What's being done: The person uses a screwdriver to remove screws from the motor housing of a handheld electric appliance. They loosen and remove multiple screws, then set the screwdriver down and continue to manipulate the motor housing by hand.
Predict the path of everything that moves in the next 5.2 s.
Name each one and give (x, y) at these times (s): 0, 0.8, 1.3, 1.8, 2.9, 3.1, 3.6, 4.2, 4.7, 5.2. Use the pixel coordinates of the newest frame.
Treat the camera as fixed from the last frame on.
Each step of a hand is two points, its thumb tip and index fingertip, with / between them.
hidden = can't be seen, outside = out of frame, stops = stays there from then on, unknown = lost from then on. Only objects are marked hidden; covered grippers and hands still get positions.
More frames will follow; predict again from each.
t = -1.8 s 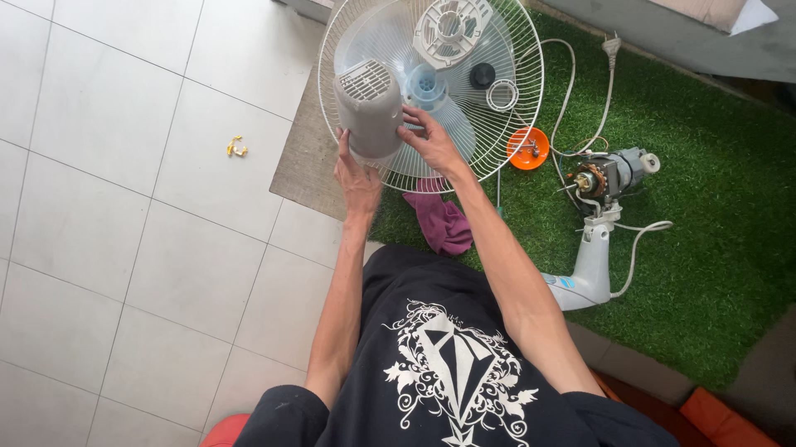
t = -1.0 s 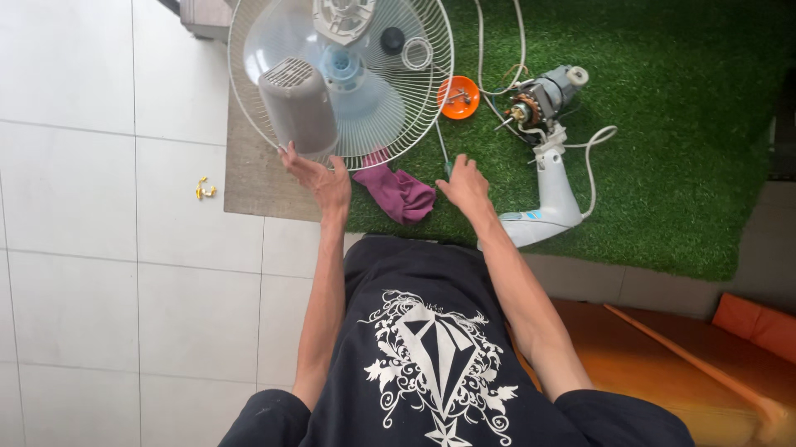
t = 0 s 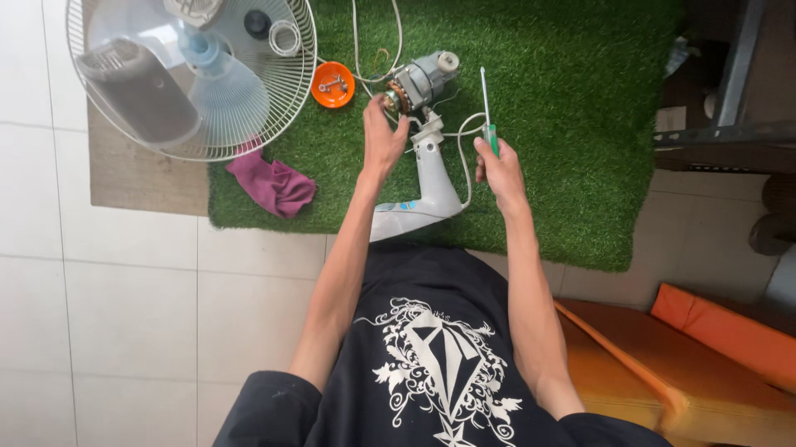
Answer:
green-handled screwdriver: (490, 127) (483, 74) (534, 81) (522, 58) (531, 52) (540, 52) (565, 64) (522, 130) (528, 139) (528, 158)
white fan stand with exposed motor and cord: (428, 155) (449, 154) (486, 152) (472, 152) (476, 148) (479, 151) (503, 159) (497, 196) (488, 196) (485, 199)
left hand: (406, 115)/(381, 88) (436, 122)/(407, 75) (438, 105)/(430, 59) (458, 75)/(460, 61) (472, 82)/(482, 64) (494, 85)/(519, 66) (486, 106)/(491, 87) (444, 167)/(448, 153) (441, 161)/(441, 148) (440, 160)/(442, 146)
right hand: (479, 140)/(482, 151) (436, 168)/(468, 149) (486, 153)/(497, 138) (475, 155)/(479, 141) (472, 146)/(480, 137) (473, 143)/(484, 133) (494, 161)/(500, 147) (487, 190)/(512, 172) (515, 184)/(520, 175) (504, 188)/(507, 182)

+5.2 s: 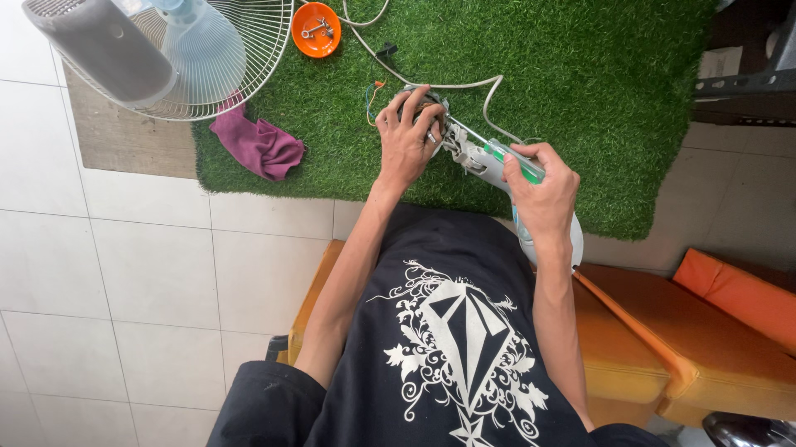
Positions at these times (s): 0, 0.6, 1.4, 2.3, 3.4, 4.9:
green-handled screwdriver: (496, 148) (495, 141) (508, 137) (501, 131) (505, 126) (501, 118)
left hand: (437, 125)/(439, 109) (447, 145)/(441, 113) (443, 142)/(449, 107) stops
right hand: (507, 158)/(511, 151) (507, 146)/(518, 160) (530, 141)/(540, 141) (515, 145)/(508, 134) (505, 141)/(523, 133) (505, 136)/(524, 124)

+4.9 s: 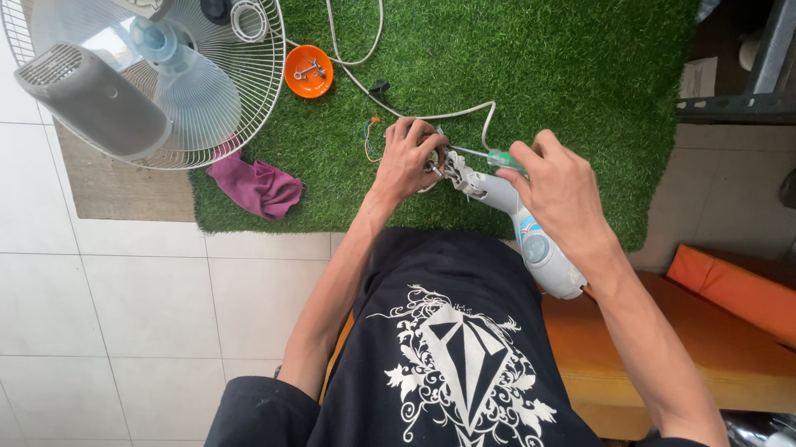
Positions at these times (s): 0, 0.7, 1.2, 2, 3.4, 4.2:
green-handled screwdriver: (494, 156) (491, 167) (490, 161) (496, 148) (492, 129) (504, 133)
left hand: (438, 171)/(443, 141) (438, 170)/(444, 139) (438, 166)/(442, 135) (438, 166)/(443, 134) (441, 149)/(444, 123) (443, 159)/(448, 122)
right hand: (498, 173)/(516, 161) (497, 183)/(503, 165) (498, 181)/(510, 165) (517, 142)/(537, 135) (511, 130)/(520, 120) (511, 131)/(538, 107)

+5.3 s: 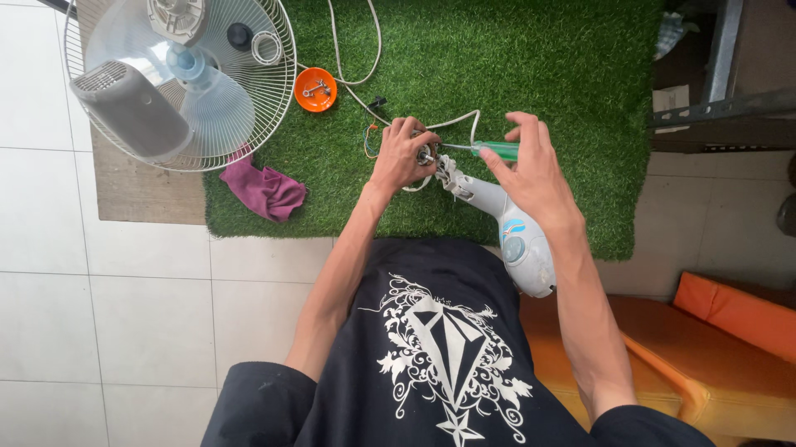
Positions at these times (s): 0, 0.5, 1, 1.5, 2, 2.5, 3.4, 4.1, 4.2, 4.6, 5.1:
green-handled screwdriver: (481, 149) (479, 149) (480, 144) (481, 145) (478, 147) (481, 142) (470, 155) (455, 147) (456, 147) (462, 145) (456, 147)
right hand: (486, 150)/(510, 119) (484, 162)/(502, 124) (487, 155)/(507, 117) (488, 143)/(517, 110) (491, 143)/(517, 116) (496, 137)/(516, 113) (451, 155)/(460, 150) (441, 142)/(448, 141) (439, 145)/(448, 143) (444, 144)/(454, 146) (442, 151)/(449, 146)

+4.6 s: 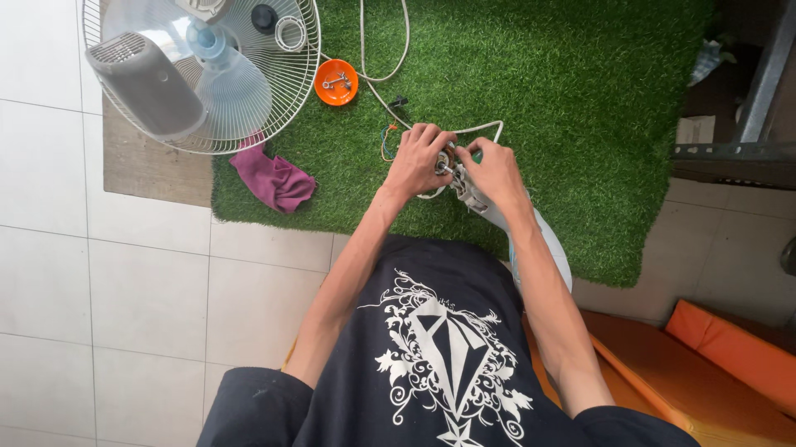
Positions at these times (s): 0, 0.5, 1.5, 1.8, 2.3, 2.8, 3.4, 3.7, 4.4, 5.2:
green-handled screwdriver: (478, 155) (471, 156) (471, 159) (471, 160) (523, 185) (474, 160) (470, 163) (476, 162) (471, 162) (541, 135)
right hand: (460, 152)/(469, 154) (457, 159)/(464, 154) (456, 156)/(464, 155) (456, 158)/(465, 155) (463, 162)/(463, 155) (458, 155)/(463, 157) (457, 160)/(464, 152) (460, 156)/(467, 149) (458, 158)/(464, 152) (524, 130)/(532, 128)

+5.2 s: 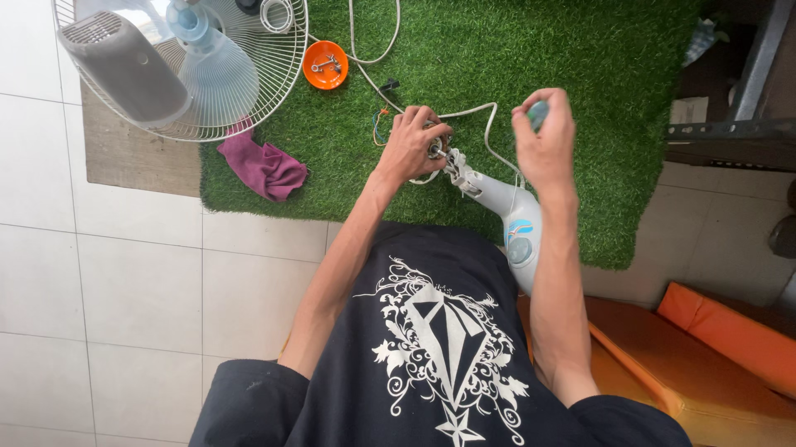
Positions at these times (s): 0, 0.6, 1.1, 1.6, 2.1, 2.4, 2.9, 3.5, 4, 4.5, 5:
green-handled screwdriver: (536, 115) (511, 139) (505, 137) (502, 141) (497, 135) (498, 135) (498, 134) (494, 136) (467, 143) (464, 143) (470, 139)
left hand: (441, 159)/(448, 132) (440, 157)/(447, 132) (440, 157)/(446, 130) (441, 154)/(447, 129) (441, 155)/(448, 130) (441, 153)/(448, 129) (442, 154)/(448, 129) (442, 154)/(447, 130) (441, 152)/(447, 114) stops
right hand: (518, 111)/(526, 109) (541, 131)/(538, 129) (532, 127)/(531, 126) (517, 140)/(527, 132) (512, 142)/(528, 116) (521, 130)/(534, 118) (521, 133)/(537, 110) (480, 137)/(483, 130) (452, 140)/(459, 134) (454, 140)/(459, 134) (457, 136)/(463, 122)

